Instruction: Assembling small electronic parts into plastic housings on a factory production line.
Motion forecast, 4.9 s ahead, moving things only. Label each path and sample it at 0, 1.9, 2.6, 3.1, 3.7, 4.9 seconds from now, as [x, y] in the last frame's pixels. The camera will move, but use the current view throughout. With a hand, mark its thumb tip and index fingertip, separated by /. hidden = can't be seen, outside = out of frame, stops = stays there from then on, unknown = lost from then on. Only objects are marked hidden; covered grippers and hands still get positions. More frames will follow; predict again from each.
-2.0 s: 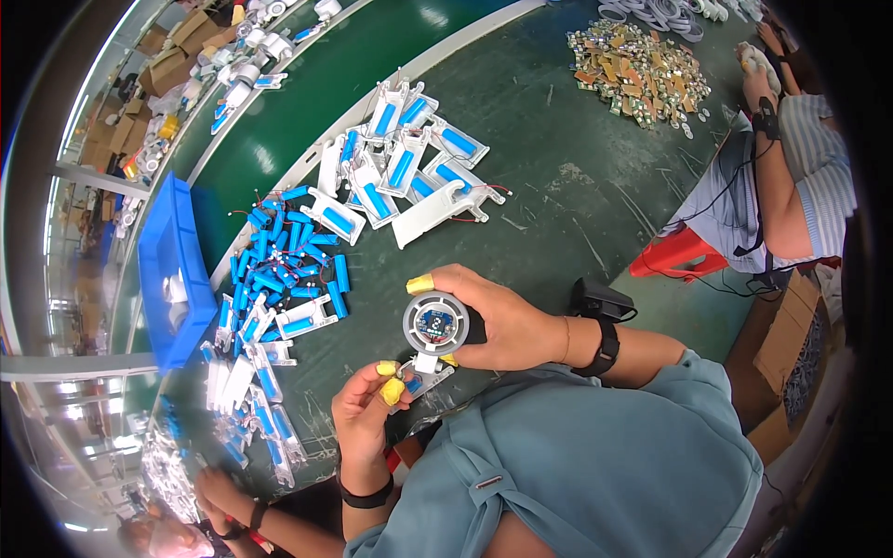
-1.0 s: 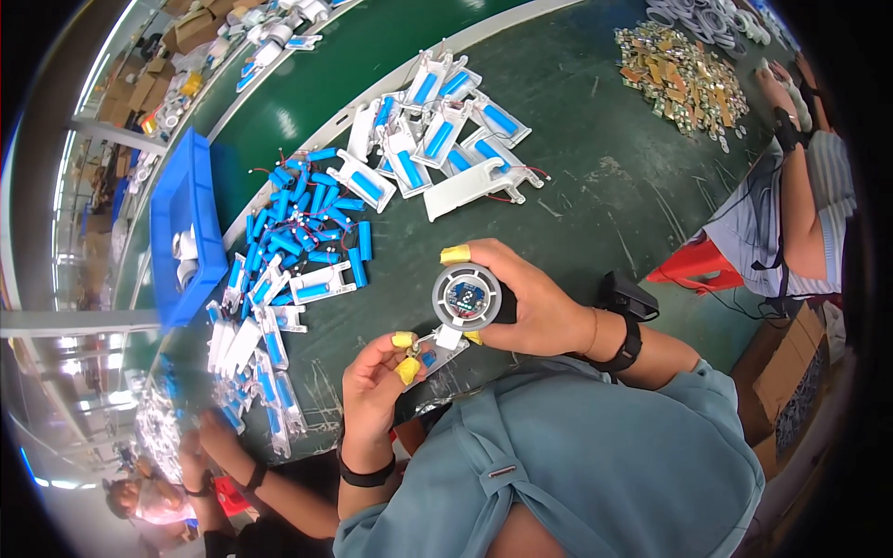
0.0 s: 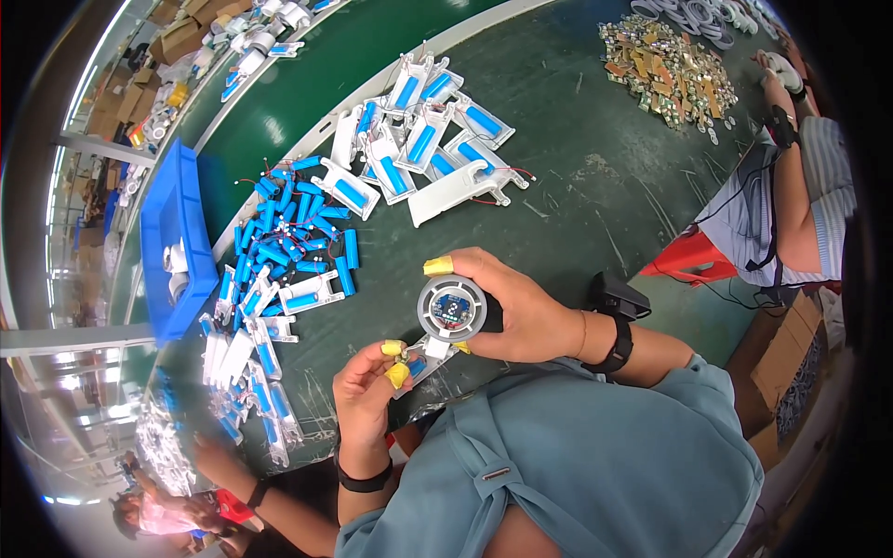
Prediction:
white fan head with wired battery housing: [451, 310] [447, 312] [448, 312] [447, 313] [446, 314] [316, 187]
left hand: [395, 370]/[397, 344] [396, 369]/[396, 344] [397, 369]/[397, 344] [397, 369]/[395, 343] [398, 371]/[397, 347] [241, 152]/[253, 151]

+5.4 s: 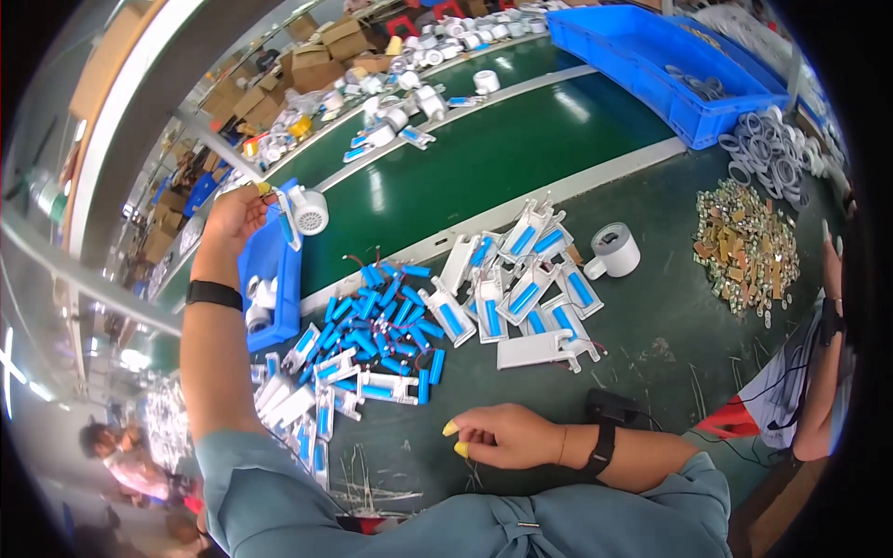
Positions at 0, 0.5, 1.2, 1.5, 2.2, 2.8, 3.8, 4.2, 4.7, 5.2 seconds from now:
white fan head with wired battery housing: [306, 213] [243, 288] [399, 113] [385, 129] [385, 129] [385, 129] hidden hidden hidden hidden
white fan head with wired battery housing: [265, 294] [265, 294] hidden hidden [284, 297] [239, 297] [412, 398] [411, 387] [447, 338] [446, 337]
blue cylindrical battery with wire lead: hidden hidden hidden hidden hidden hidden [425, 435] [425, 435] outside [377, 525]
left hand: [261, 185]/[271, 188] [201, 248]/[211, 252] [366, 95]/[370, 98] [355, 112]/[359, 113] [275, 308]/[270, 280] [239, 299]/[231, 286] [396, 417]/[406, 393] [420, 451]/[421, 424] outside/[360, 552] [362, 545]/[354, 533]
right hand: [463, 452]/[449, 433] [411, 473]/[402, 464] [398, 449]/[386, 453] [396, 452]/[386, 455] [412, 466]/[402, 460] [449, 476]/[439, 468] [510, 390]/[499, 381] [514, 396]/[506, 380] [528, 397]/[510, 383] [533, 389]/[518, 374]

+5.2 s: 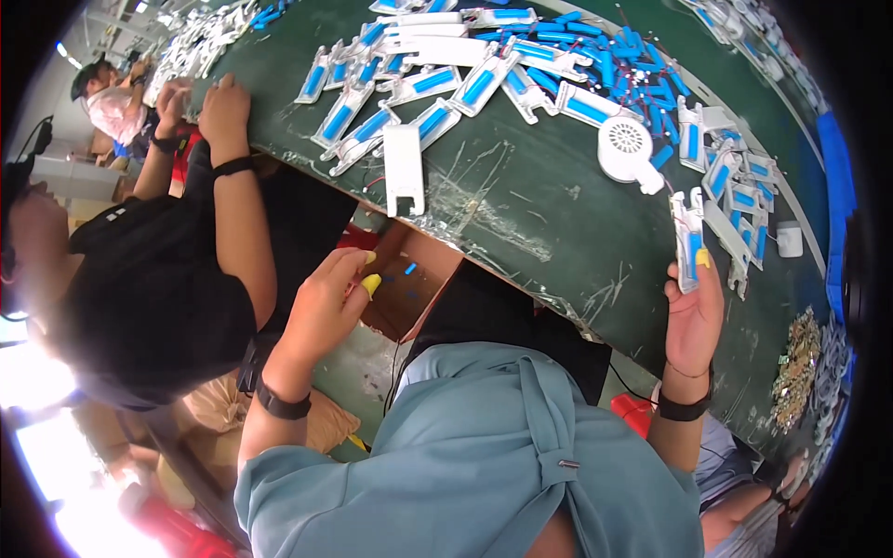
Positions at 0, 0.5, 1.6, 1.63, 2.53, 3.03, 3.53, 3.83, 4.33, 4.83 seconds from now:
white fan head with wired battery housing: [625, 148] [612, 160] [631, 164] [630, 162] [623, 162] [607, 174] [590, 172] [589, 172] [654, 225] [639, 214]
left hand: [369, 284]/[369, 261] [585, 236]/[629, 210] [621, 218]/[646, 200] [620, 216]/[645, 198] [612, 210]/[639, 202] [550, 219]/[581, 207] [513, 225]/[532, 196] [544, 226]/[544, 194] [604, 198]/[611, 195] [587, 212]/[600, 187]
right hand: [706, 267]/[695, 242] [686, 289]/[679, 264] [681, 292]/[678, 259] [680, 291]/[677, 258] [637, 298]/[673, 256] [628, 311]/[650, 265] [597, 208]/[607, 142] [595, 206]/[610, 143] [665, 211]/[646, 191] [631, 256]/[658, 191]

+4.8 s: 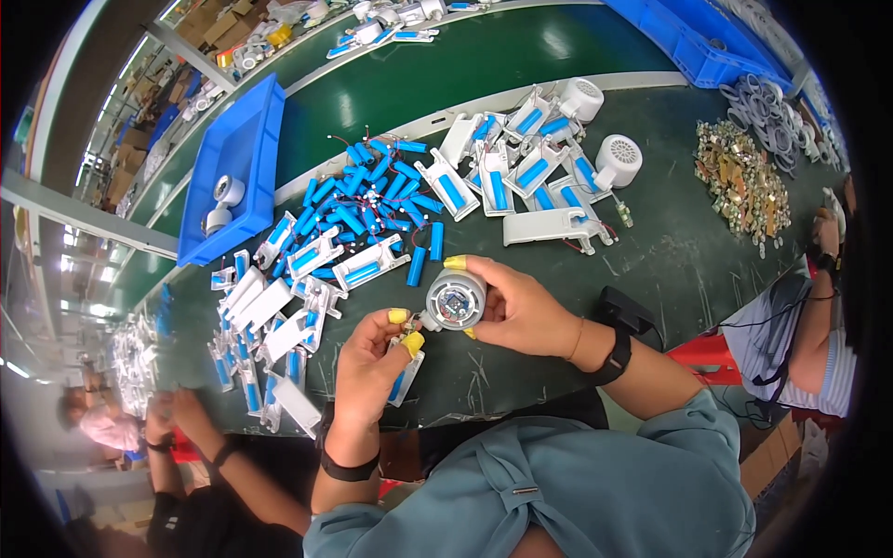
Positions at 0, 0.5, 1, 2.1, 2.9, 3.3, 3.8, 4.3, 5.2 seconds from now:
white fan head with wired battery housing: [455, 300] [458, 301] [459, 303] [455, 306] [456, 309] [456, 308] [206, 289] [164, 286] [170, 222]
left hand: [414, 344]/[409, 316] [424, 354]/[421, 327] [422, 358]/[422, 330] [424, 356]/[423, 331] [424, 356]/[423, 331] [421, 358]/[421, 329] [163, 310]/[165, 297] [145, 286]/[144, 285] [242, 219]/[220, 220]
right hand: [479, 331]/[457, 264] [471, 326]/[462, 267] [473, 327]/[460, 269] [470, 329]/[457, 273] [471, 331]/[458, 276] [468, 327]/[450, 274] [477, 346]/[454, 295] [502, 335]/[481, 310] [483, 334]/[468, 312]

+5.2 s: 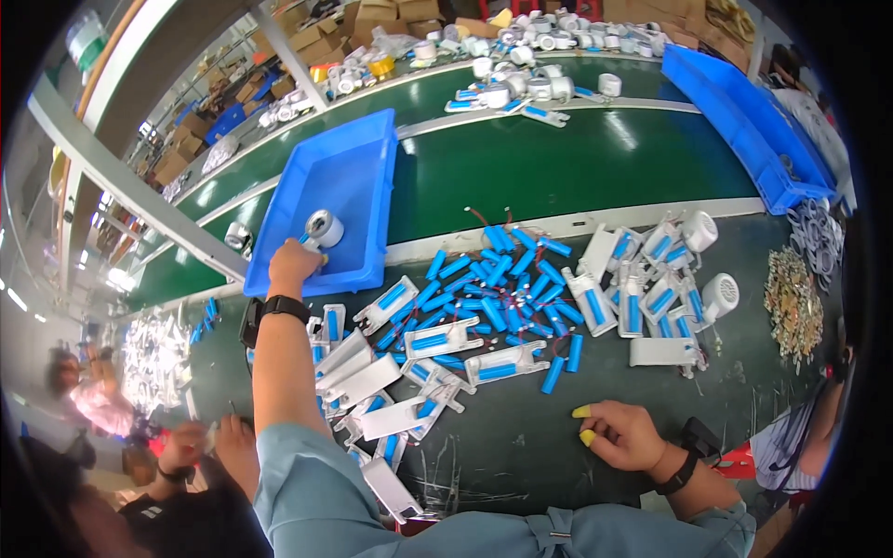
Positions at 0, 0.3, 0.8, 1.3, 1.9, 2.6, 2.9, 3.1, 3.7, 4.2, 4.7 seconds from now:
white fan head with wired battery housing: [310, 255] [260, 215] [310, 309] [510, 486] [475, 494] [500, 501] [504, 498] [500, 495] [507, 502] [593, 458] [598, 456]
white fan head with wired bare blue battery: [324, 227] [324, 227] [419, 333] [571, 435] [615, 434] stops
left hand: [326, 259]/[296, 251] [244, 196]/[255, 198] [153, 225]/[253, 149] [449, 491]/[456, 388] [466, 472]/[462, 425] [502, 447]/[508, 426] [489, 461]/[528, 442] [493, 464]/[526, 448] [483, 481]/[500, 462] [535, 476]/[540, 458] [543, 475]/[547, 455]
right hand: [590, 438]/[583, 417] [582, 435]/[575, 413] [554, 401]/[548, 356] [609, 415]/[601, 401] [658, 408]/[669, 383] [519, 523]/[525, 473] [502, 530]/[492, 514] [504, 522]/[490, 505] [516, 523]/[502, 508] [625, 426]/[579, 418] [626, 418]/[585, 419]

